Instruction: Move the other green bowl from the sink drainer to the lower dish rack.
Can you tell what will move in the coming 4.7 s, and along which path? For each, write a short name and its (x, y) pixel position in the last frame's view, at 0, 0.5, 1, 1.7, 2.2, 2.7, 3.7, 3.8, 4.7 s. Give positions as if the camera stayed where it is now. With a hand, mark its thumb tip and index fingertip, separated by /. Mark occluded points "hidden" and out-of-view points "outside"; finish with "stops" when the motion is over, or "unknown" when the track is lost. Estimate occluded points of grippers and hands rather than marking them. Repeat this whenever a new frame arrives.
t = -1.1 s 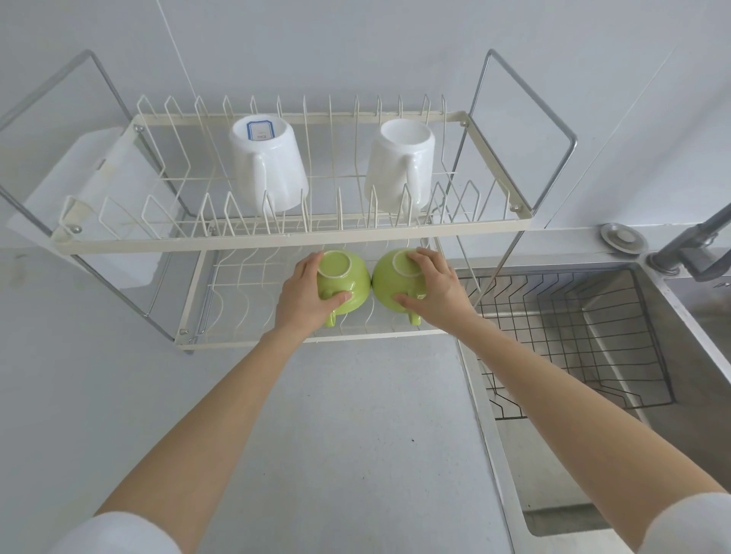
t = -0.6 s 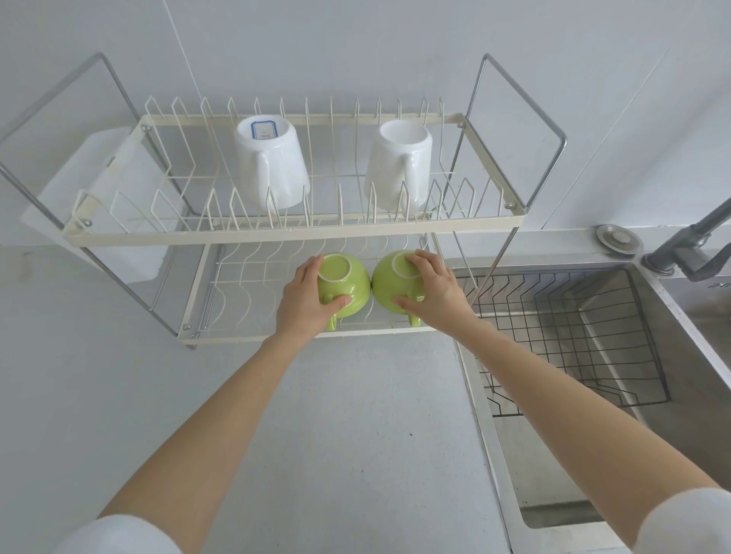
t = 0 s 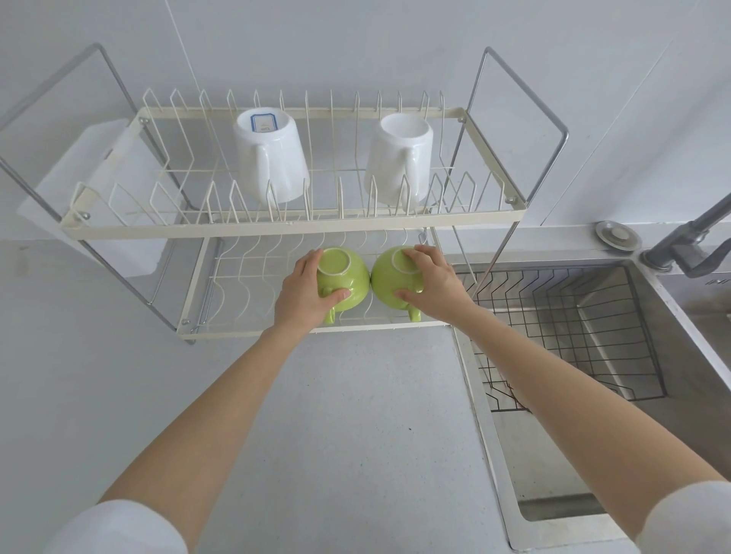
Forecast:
white mug with blue label: (272, 155) (272, 155) (272, 155) (272, 155) (272, 155) (272, 155) (298, 159) (317, 158) (360, 164)
plain white mug: (400, 160) (400, 160) (400, 160) (400, 160) (400, 160) (400, 160) (399, 161) (407, 161) (419, 164)
left hand: (347, 289)/(319, 246) (347, 289)/(319, 246) (349, 289)/(317, 244) (351, 307)/(330, 257) (343, 272)/(320, 206) (308, 145)/(287, 93) (317, 127)/(298, 93) (335, 126)/(318, 94) (379, 137)/(362, 98)
right hand: (397, 293)/(405, 250) (396, 294)/(404, 251) (396, 292)/(407, 246) (410, 316)/(416, 251) (449, 290)/(445, 214) (436, 166)/(429, 98) (389, 143)/(397, 104) (395, 142)/(402, 105) (403, 147)/(414, 110)

